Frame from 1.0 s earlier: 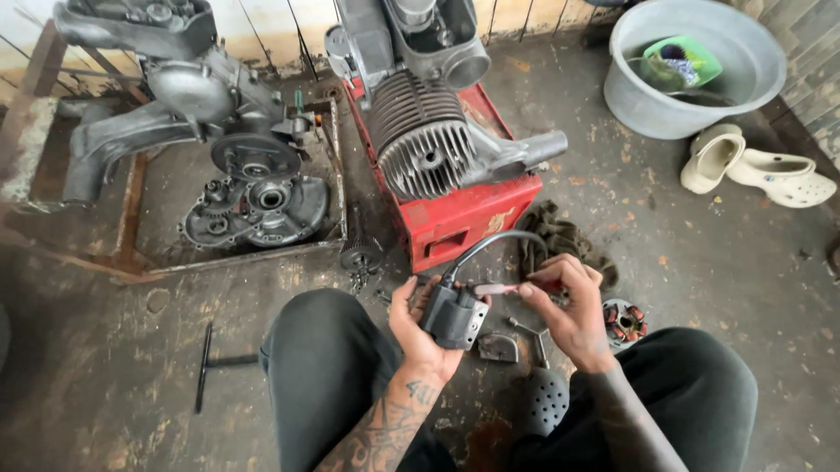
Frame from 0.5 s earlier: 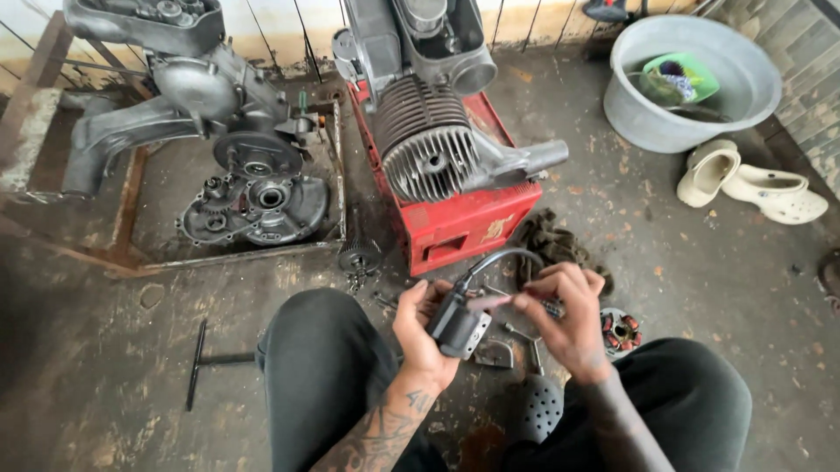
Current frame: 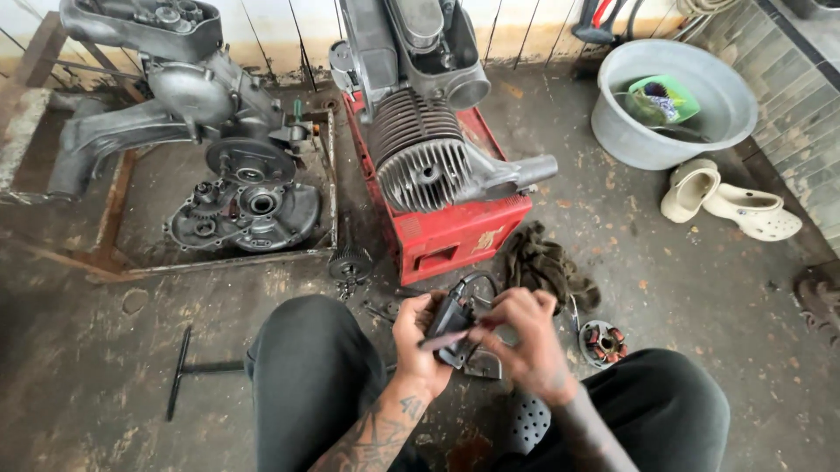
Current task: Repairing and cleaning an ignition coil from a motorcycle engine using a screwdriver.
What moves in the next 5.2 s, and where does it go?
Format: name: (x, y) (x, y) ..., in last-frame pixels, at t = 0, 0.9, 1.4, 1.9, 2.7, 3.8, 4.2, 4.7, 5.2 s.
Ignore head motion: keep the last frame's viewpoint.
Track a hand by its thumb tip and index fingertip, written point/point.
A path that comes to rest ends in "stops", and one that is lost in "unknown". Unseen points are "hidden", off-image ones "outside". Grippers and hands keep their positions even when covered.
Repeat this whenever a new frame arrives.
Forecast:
black ignition coil with cable: (453, 326) (464, 309) (483, 325) (498, 321) (471, 318) (491, 350) (483, 347) (483, 343) (486, 338)
red toothbrush: (469, 333) (489, 316) (512, 302) (528, 308) (539, 318) (523, 322) (521, 326) (505, 339) (530, 307)
left hand: (423, 301)/(445, 296) (450, 289)/(462, 286) (484, 317)/(486, 300) (452, 302)/(468, 293) (452, 294)/(490, 296) (452, 283)/(506, 314) (449, 283)/(500, 314) (441, 281)/(499, 304) (447, 291)/(497, 294)
right hand: (475, 332)/(487, 321) (495, 311)/(510, 304) (510, 302)/(492, 307) (522, 311)/(513, 312) (547, 330)/(531, 322) (521, 327)/(527, 318) (522, 339)/(526, 327) (510, 344)/(514, 326) (532, 316)/(541, 307)

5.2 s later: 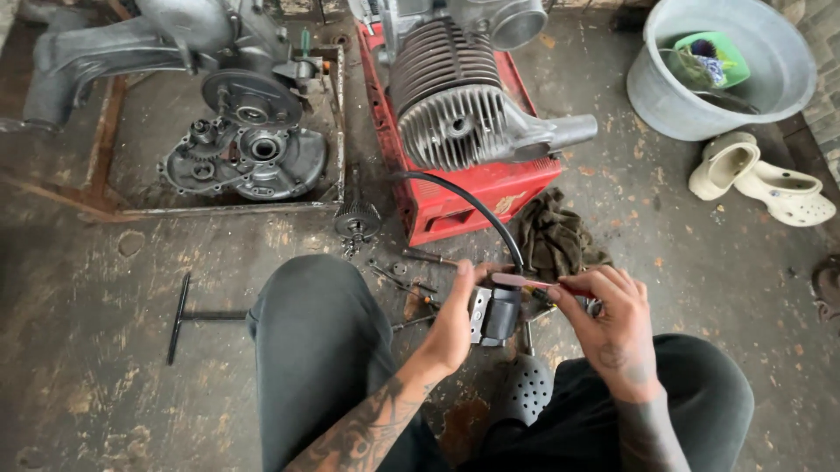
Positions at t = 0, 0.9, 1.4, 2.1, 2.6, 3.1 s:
black ignition coil with cable: (497, 316) (497, 326) (496, 319) (511, 310) (514, 329) (500, 320)
red toothbrush: (546, 287) (529, 306) (545, 303) (550, 319) (571, 345) (548, 306)
left hand: (461, 263)/(512, 270) (472, 289)/(519, 284) (480, 298)/(493, 247) (521, 316)/(502, 251) (499, 295)/(504, 260) (470, 278)/(496, 253)
right hand: (547, 297)/(558, 288) (543, 317)/(550, 312) (559, 317)/(577, 323) (561, 338)/(564, 336) (588, 371)/(587, 357) (564, 325)/(564, 311)

